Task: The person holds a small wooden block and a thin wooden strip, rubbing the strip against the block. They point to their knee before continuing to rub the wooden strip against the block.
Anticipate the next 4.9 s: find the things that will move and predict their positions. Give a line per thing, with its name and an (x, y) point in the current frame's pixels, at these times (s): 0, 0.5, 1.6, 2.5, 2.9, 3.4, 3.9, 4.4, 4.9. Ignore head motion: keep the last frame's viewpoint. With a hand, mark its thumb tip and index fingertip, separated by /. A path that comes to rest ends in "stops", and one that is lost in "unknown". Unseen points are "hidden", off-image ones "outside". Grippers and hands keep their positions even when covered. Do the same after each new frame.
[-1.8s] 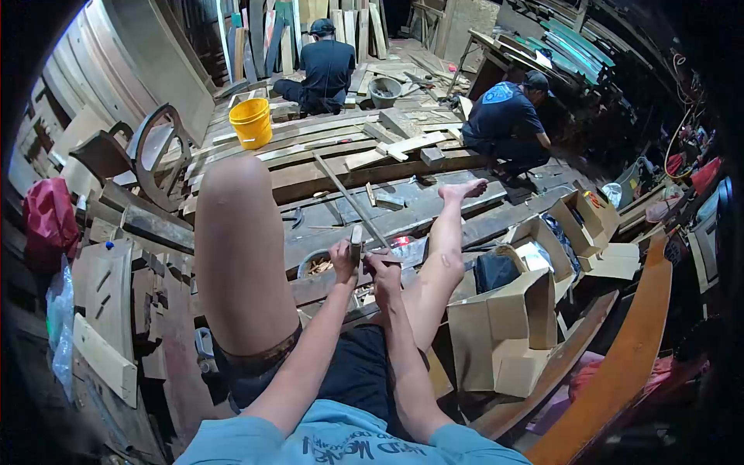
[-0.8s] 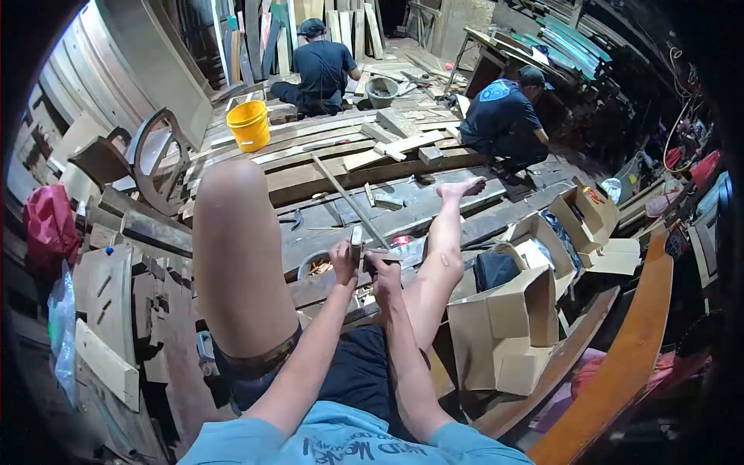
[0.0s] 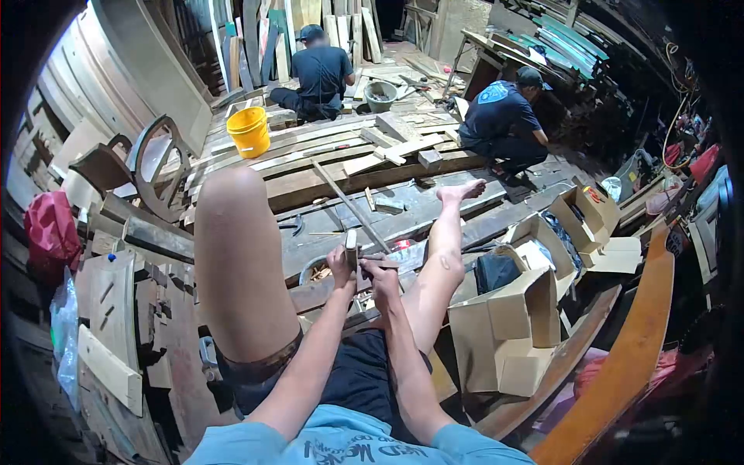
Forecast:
small wooden block: (351, 250) (358, 251) (350, 249) (353, 250) (349, 253) (346, 257) (341, 248) (350, 250) (330, 249)
thin dark wooden strip: (381, 264) (391, 260) (380, 260) (385, 258) (381, 258) (377, 263) (379, 254) (387, 256) (359, 261)
left hand: (352, 247)/(356, 251) (357, 247)/(359, 248) (346, 245)/(353, 247) (350, 245)/(351, 252) (348, 247)/(351, 248) (342, 245)/(349, 240) (342, 243)/(349, 239) (349, 244)/(358, 241) (321, 240)/(332, 236)
right hand: (364, 260)/(365, 259) (383, 252)/(383, 250) (363, 256)/(364, 260) (369, 253)/(367, 262) (366, 254)/(362, 259) (366, 253)/(363, 254) (367, 252)/(365, 255) (377, 251)/(370, 251) (358, 272)/(361, 273)

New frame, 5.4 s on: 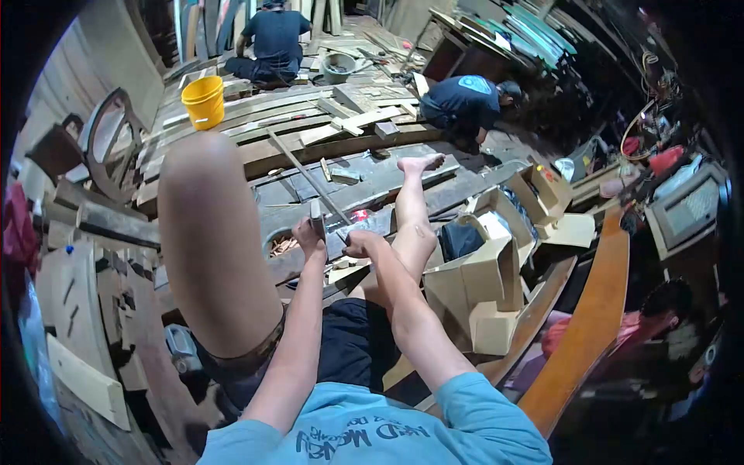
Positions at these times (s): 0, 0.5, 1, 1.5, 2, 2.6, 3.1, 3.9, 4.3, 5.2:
small wooden block: (317, 219) (326, 217) (336, 219) (329, 218) (315, 220) (312, 228) (312, 226) (320, 221) (315, 220) (327, 217)
thin dark wooden strip: (345, 238) (365, 221) (361, 224) (355, 224) (344, 229) (349, 222) (348, 224) (351, 227) (348, 226) (354, 227)
left hand: (310, 215)/(320, 218) (316, 216)/(322, 221) (330, 218)/(329, 218) (319, 215)/(325, 218) (317, 219)/(318, 217) (302, 212)/(310, 213) (298, 212)/(306, 210) (321, 217)/(322, 216) (323, 220)/(321, 220) (324, 212)/(323, 213)
right hand: (364, 261)/(375, 256) (347, 230)/(351, 237) (346, 220)/(343, 222) (341, 221)/(337, 229) (333, 228)/(331, 235) (339, 216)/(332, 226) (333, 220)/(329, 227) (337, 217)/(329, 223) (335, 222)/(328, 229) (343, 220)/(334, 231)

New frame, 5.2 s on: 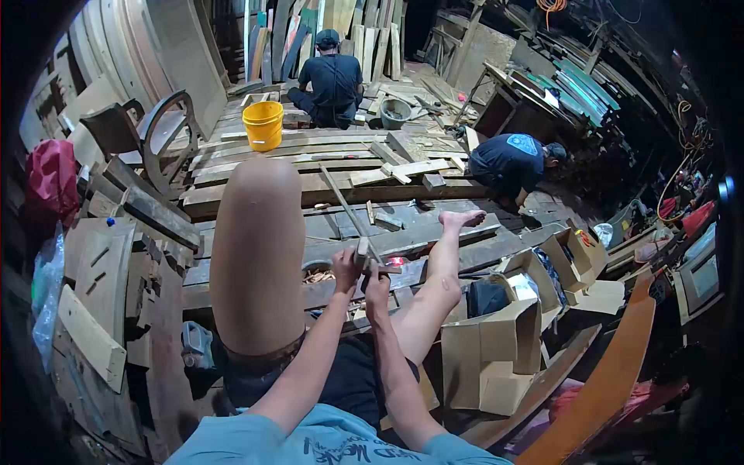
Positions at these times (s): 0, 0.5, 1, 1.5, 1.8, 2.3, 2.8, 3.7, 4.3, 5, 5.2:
thin dark wooden strip: (384, 270) (381, 268) (374, 266) (365, 265) (368, 266) (373, 265) (379, 261) stops
left hand: (358, 251)/(357, 251) (360, 238)/(366, 241) (350, 233)/(355, 239) (343, 231)/(348, 237) (347, 231)/(351, 238) (353, 232)/(357, 238) stops
right hand: (374, 261)/(364, 270) (369, 262)/(362, 270) (365, 258)/(355, 272) (355, 257)/(349, 265) (364, 256)/(354, 270) (363, 256)/(355, 270) (365, 254)/(359, 269) stops

